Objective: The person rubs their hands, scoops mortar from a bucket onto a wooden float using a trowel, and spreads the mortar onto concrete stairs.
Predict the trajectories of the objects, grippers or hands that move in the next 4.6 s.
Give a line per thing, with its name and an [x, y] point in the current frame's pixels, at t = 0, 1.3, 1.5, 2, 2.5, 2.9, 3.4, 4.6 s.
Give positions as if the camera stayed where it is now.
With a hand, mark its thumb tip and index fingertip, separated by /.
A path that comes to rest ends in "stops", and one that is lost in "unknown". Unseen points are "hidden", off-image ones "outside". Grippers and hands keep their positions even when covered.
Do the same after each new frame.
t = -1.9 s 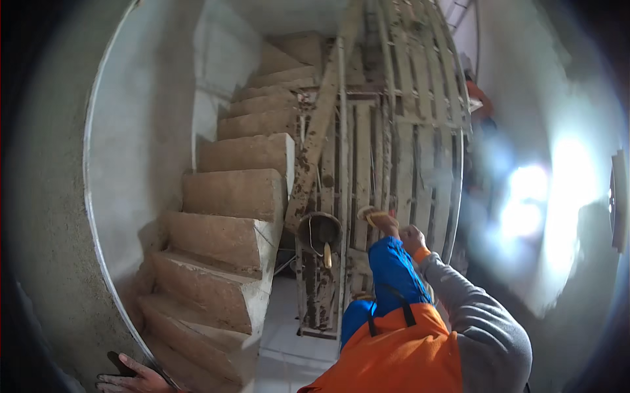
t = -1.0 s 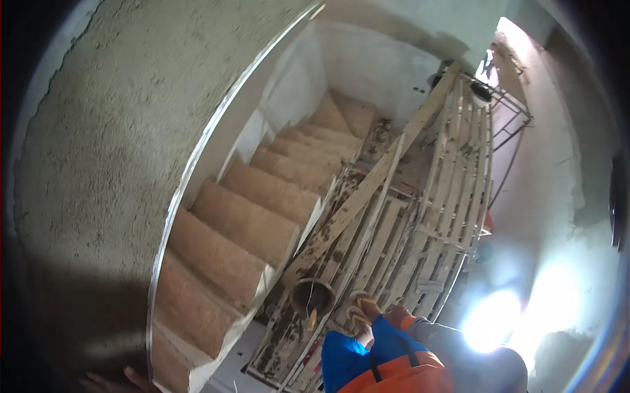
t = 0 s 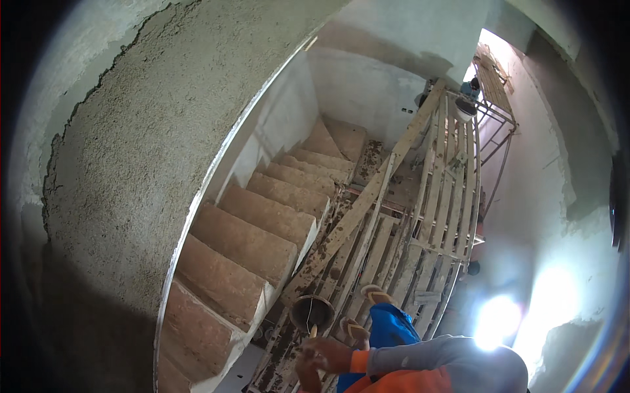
left hand: [307, 354]/[309, 345] [385, 383]/[382, 382] [386, 384]/[382, 384] [370, 353]/[363, 346] [308, 306]/[281, 299] [283, 322]/[267, 321] [283, 331]/[262, 334] [257, 366]/[248, 379]
right hand: [312, 357]/[306, 343] [409, 325]/[397, 325] [410, 327]/[400, 326] [355, 329]/[341, 323] [279, 297]/[270, 292] [271, 318]/[257, 316] [286, 325]/[270, 329] [310, 340]/[288, 352]

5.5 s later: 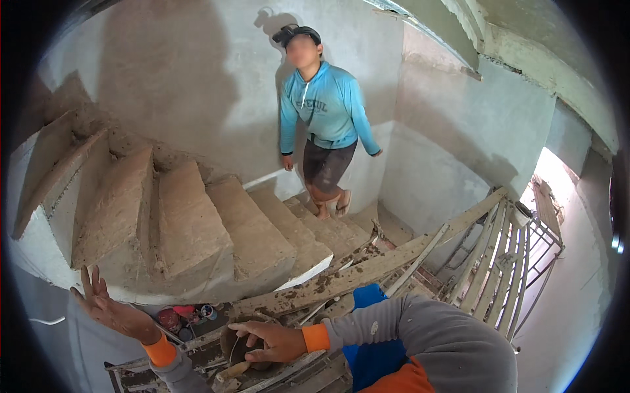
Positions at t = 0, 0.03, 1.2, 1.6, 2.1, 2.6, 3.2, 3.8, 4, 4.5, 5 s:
left hand: [94, 298]/[74, 284] [93, 299]/[73, 285] [244, 307]/[229, 271] [250, 295]/[239, 266] [248, 303]/[238, 273] [218, 277]/[203, 249] outside outside [214, 389]/[200, 388] [214, 391]/outside [209, 386]/[198, 388]
right hand: [249, 354]/[232, 319] [249, 353]/[232, 319] [254, 285]/[244, 304] [260, 299]/[245, 310] [261, 294]/[240, 302] [271, 294]/[253, 278] [282, 265]/[271, 263] [268, 286]/[263, 281] [273, 289]/[268, 283] [272, 293]/[269, 286] [268, 306]/[264, 297]

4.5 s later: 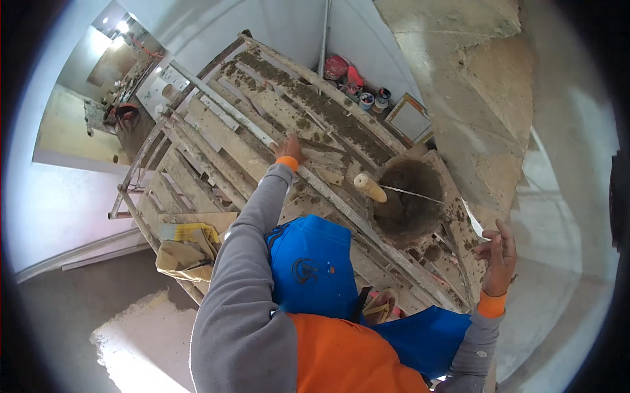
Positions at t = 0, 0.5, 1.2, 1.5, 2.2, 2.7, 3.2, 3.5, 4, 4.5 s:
pointed trowel with wooden handle: [378, 194] [378, 194] [378, 194] [378, 194] [369, 187] [430, 206] [464, 210] [467, 175] [472, 204] [444, 193]
rectangular wooden float: [323, 161] [328, 158] [350, 118] [402, 77] [563, 239] [580, 219] [502, 203] [503, 236] [523, 231] [501, 226]
left hand: [307, 152]/[292, 134] [312, 146]/[301, 134] [251, 101]/[253, 94] [248, 57]/[255, 48] [346, 60]/[356, 58] [396, 74]/[397, 78] [402, 83]/[409, 101] [427, 118]/[436, 136] [422, 96]/[434, 111] [435, 117]/[431, 131]
right hand: [500, 232]/[497, 218] [484, 230]/[485, 214] [418, 209]/[423, 196] [427, 191]/[430, 191] [369, 189]/[374, 165] [437, 207]/[443, 194] [482, 244]/[489, 230] [467, 218]/[481, 203] [465, 231]/[476, 214] [457, 229]/[464, 208]

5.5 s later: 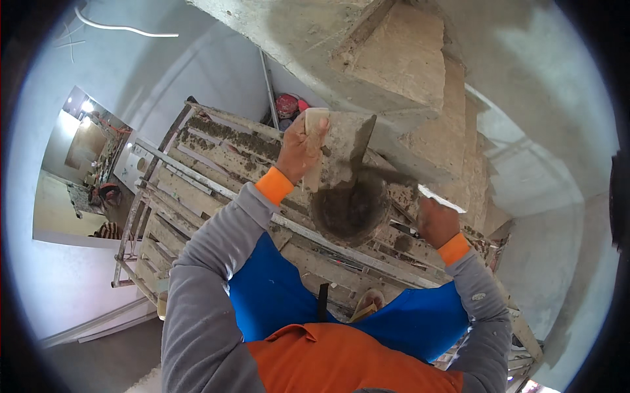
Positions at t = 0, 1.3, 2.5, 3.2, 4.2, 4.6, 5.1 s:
pointed trowel with wooden handle: [399, 183] [390, 182] [348, 221] [390, 169] [365, 207] [380, 186] [384, 206]
rectangular wooden float: [337, 150] [332, 144] [282, 164] [340, 220] [244, 142] [303, 155] [362, 168]
left hand: [327, 117]/[329, 118] [315, 114]/[319, 113] [286, 116]/[312, 120] [334, 143]/[352, 172] [178, 109]/[221, 99] [260, 105]/[273, 108] [363, 166]/[353, 154]
right hand: [422, 214]/[423, 196] [413, 200]/[414, 193] [376, 233]/[381, 219] [385, 205]/[397, 185] [374, 247]/[379, 228] [392, 223]/[389, 207] [389, 214]/[383, 209]

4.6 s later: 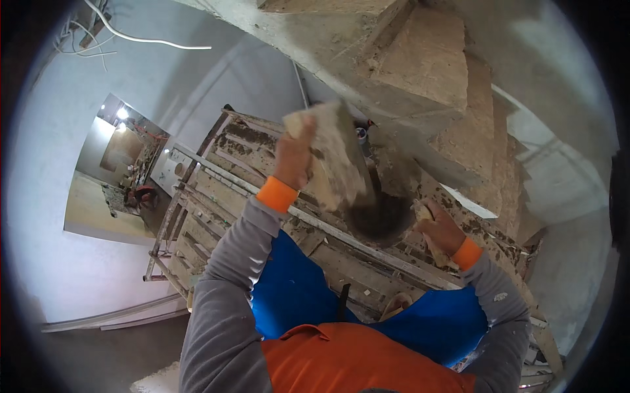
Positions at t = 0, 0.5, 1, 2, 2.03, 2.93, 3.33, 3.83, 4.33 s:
pointed trowel with wooden handle: [406, 187] [409, 205] [397, 199] [427, 186] [427, 184] [414, 183] [438, 140] [408, 97] [340, 88]
rectangular wooden float: [331, 157] [385, 168] [366, 145] [351, 160] [348, 161] [344, 156] [386, 205] [390, 208] [389, 187]
left hand: [289, 112]/[302, 114] [386, 166]/[376, 154] [370, 150]/[359, 139] [349, 136]/[343, 134] [347, 136]/[341, 135] [336, 120]/[331, 123] [372, 163]/[388, 162] [387, 167]/[399, 161] [362, 132]/[379, 131]
right hand: [417, 224]/[415, 208] [414, 214]/[409, 210] [411, 233]/[406, 224] [428, 238]/[428, 220] [427, 237]/[429, 217] [432, 234]/[437, 208] [435, 184]/[428, 170] [415, 148]/[398, 133] [387, 190]/[358, 203]

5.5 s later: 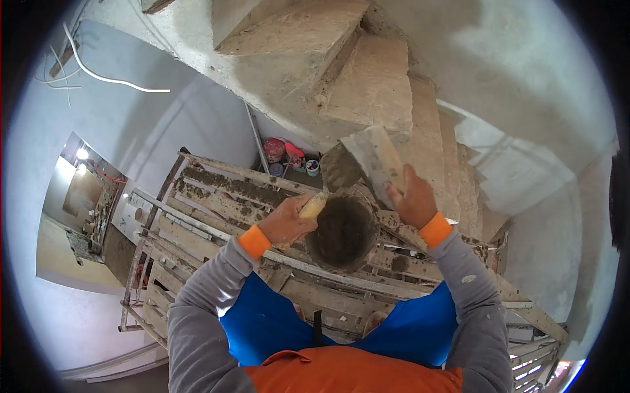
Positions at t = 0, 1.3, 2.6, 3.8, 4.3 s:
pointed trowel with wooden handle: [335, 177] [356, 153] [342, 198] [346, 199] [349, 183]
rectangular wooden float: [377, 165] [410, 172] [382, 185] [392, 191] [420, 163]
left hand: [317, 222]/[325, 205] [330, 213]/[332, 197] [307, 227]/[314, 205] [302, 224]/[310, 205] [314, 224]/[312, 213]
right hand: [388, 184]/[402, 165] [411, 198]/[423, 182] [399, 207]/[402, 189] [412, 203]/[415, 183] [425, 174]/[435, 165]

